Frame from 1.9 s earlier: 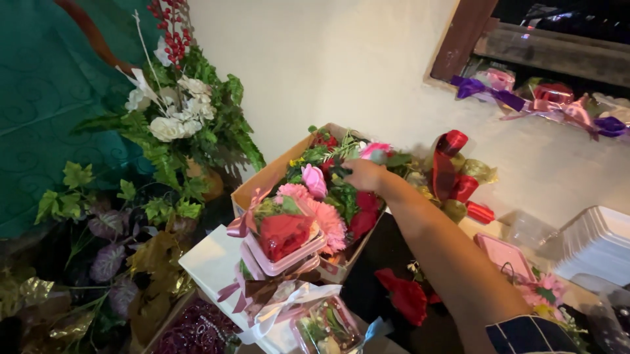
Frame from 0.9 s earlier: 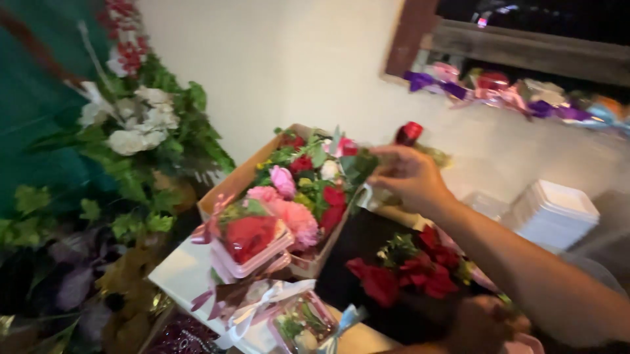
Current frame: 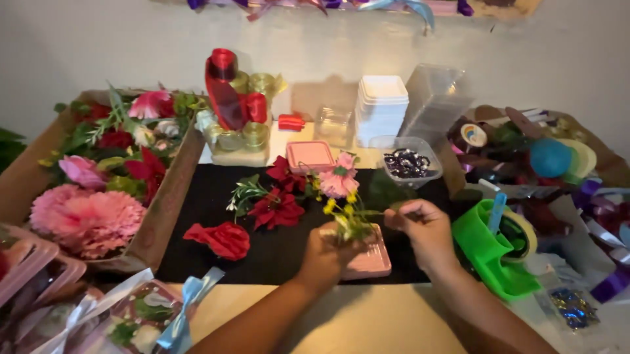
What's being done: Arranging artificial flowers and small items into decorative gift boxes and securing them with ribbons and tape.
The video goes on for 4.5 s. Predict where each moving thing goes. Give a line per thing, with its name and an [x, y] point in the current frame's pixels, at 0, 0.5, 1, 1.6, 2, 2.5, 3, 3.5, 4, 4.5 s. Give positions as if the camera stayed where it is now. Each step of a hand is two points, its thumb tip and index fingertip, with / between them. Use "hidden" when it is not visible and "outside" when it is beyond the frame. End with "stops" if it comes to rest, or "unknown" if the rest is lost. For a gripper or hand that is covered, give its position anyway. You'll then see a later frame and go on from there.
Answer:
green leaf sprig: [382, 195] [371, 206] [365, 209] [365, 212] [371, 215] [368, 228] [363, 235] [372, 240] stops
yellow and white flower sprig: [346, 218] [349, 215] [346, 226] [345, 228] [353, 219] hidden hidden hidden [379, 255] [381, 256]
pink square box base: [366, 256] [366, 256] [366, 256] [366, 256] [366, 256] [367, 246] [366, 246] [376, 253] stops
left hand: [364, 243]/[368, 236] [361, 233]/[365, 227] [358, 233]/[358, 229] [359, 238]/[356, 227] [360, 239]/[344, 210] [369, 258]/[370, 245] [368, 264]/[372, 247] [370, 266]/[376, 254] stops
right hand: [395, 219]/[401, 216] [379, 228]/[378, 222] [379, 237]/[377, 229] [376, 238]/[373, 231] [380, 239]/[380, 236] [378, 254]/[376, 244] [376, 260]/[379, 250] [505, 240]/[516, 228] [537, 260]/[533, 265] [572, 271]/[561, 274]

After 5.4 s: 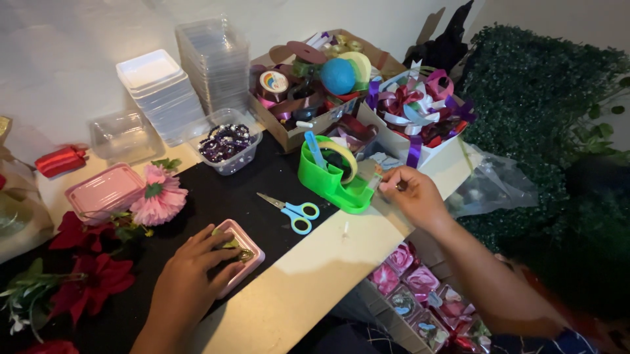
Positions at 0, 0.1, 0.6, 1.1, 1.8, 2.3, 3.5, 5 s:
green leaf sprig: [231, 244] [230, 244] [222, 251] [214, 252] hidden hidden hidden [212, 254]
yellow and white flower sprig: [243, 255] [243, 254] [234, 260] hidden hidden hidden hidden [186, 267]
pink square box base: [239, 256] [239, 255] [225, 260] [211, 265] [210, 275] [211, 277] [212, 262] [210, 269]
left hand: [238, 267]/[236, 251] [237, 266]/[236, 251] [229, 277]/[232, 257] [215, 276]/[223, 260] [212, 272]/[213, 260] [212, 271]/[212, 255] [220, 273]/[220, 258] [142, 290]/[151, 265]
right hand: [385, 187]/[390, 188] [389, 184]/[393, 184] [337, 210]/[331, 202] [242, 250]/[218, 239] [226, 267]/[202, 253] [215, 268]/[207, 249] [230, 249]/[233, 247] [256, 282]/[235, 269]

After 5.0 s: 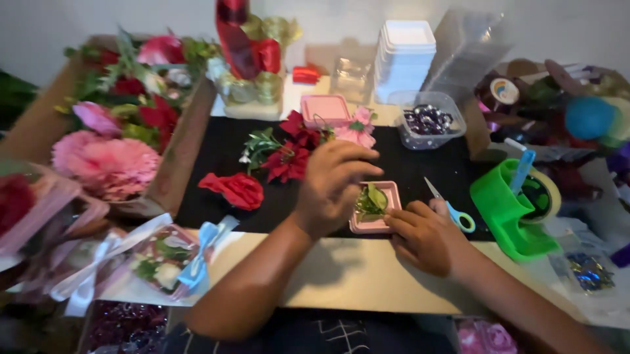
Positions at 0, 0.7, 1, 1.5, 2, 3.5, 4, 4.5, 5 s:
red artificial rose: [235, 190] [235, 190] [235, 190] [286, 189] [370, 246] [371, 247] [364, 253] [362, 269] [376, 270]
left hand: [359, 184]/[376, 173] [307, 268]/[308, 255] [304, 269]/[303, 255] [284, 260]/[280, 242] [362, 261]/[360, 230] [359, 271]/[351, 255] [352, 257]/[344, 247] [339, 244]/[340, 236] [359, 280]/[368, 239]
right hand: [396, 244]/[388, 223] [366, 233]/[374, 221] [275, 207]/[262, 178] [287, 220]/[272, 184] [372, 277]/[389, 243] [381, 252]/[392, 236] [374, 258]/[381, 237] [367, 286]/[369, 242] [385, 286]/[380, 251]

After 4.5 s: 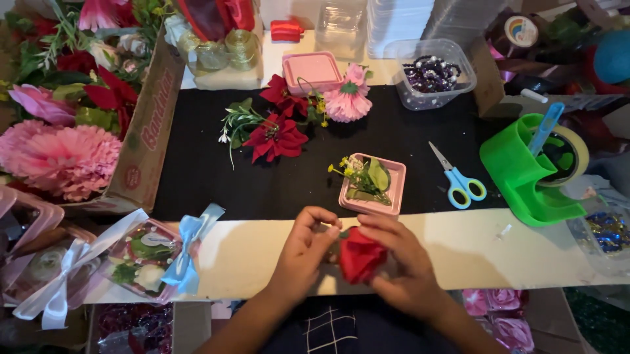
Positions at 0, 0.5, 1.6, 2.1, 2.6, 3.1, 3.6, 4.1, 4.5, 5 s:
red artificial rose: [360, 255] [375, 257] [374, 255] [372, 253] [375, 260] [411, 194] [384, 183] [389, 175] stops
left hand: [334, 231]/[334, 222] [357, 272]/[365, 227] [358, 269]/[364, 242] [355, 267]/[363, 240] [350, 272]/[365, 249] [380, 274]/[374, 214] [370, 260]/[381, 223] [363, 259]/[376, 223] stops
right hand: [366, 276]/[366, 230] [386, 274]/[379, 238] [383, 267]/[376, 240] [392, 264]/[379, 242] [392, 270]/[382, 247] [419, 217]/[421, 179] [387, 212]/[392, 174] [393, 205]/[406, 162] [390, 206]/[404, 157] [393, 202]/[418, 151]

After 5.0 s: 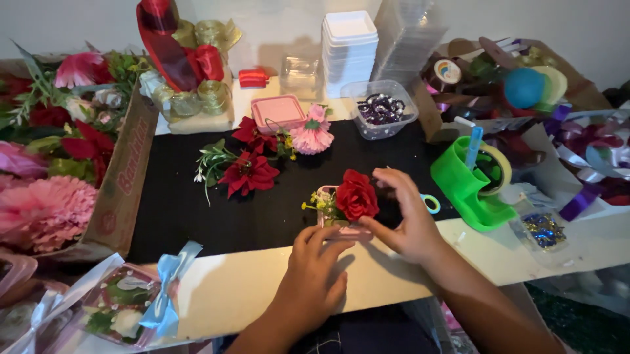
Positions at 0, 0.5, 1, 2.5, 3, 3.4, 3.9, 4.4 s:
left hand: [344, 279]/[351, 244] [345, 279]/[349, 255] [337, 280]/[341, 257] [345, 277]/[350, 249] [345, 278]/[349, 250] [342, 277]/[347, 254] [341, 270]/[332, 228] [338, 243]/[339, 233]
right hand: [363, 221]/[377, 174] [602, 198]/[614, 190] [569, 228]/[548, 211] [382, 230]/[377, 222] [387, 228]/[394, 216] [540, 207]/[550, 199] [398, 92]/[403, 73] [301, 86]/[297, 83]

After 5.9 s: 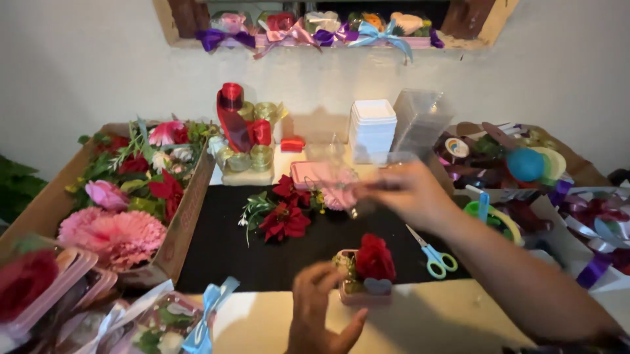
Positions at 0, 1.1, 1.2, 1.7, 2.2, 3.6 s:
red artificial rose: [375, 259] [375, 259] [375, 259] [375, 262] [375, 273] [372, 270]
clear plastic box lid: [333, 184] [329, 259] [333, 259] [357, 254] [360, 252] [369, 254]
left hand: [365, 314]/[343, 272] [327, 279]/[309, 227] [332, 276]/[318, 231] [352, 269]/[344, 230] [354, 271]/[344, 231] [360, 285]/[359, 232]
right hand: [365, 195]/[358, 188] [445, 274]/[438, 247] [435, 276]/[427, 247] [394, 278]/[387, 253] [394, 282]/[385, 258] [400, 272]/[399, 229]

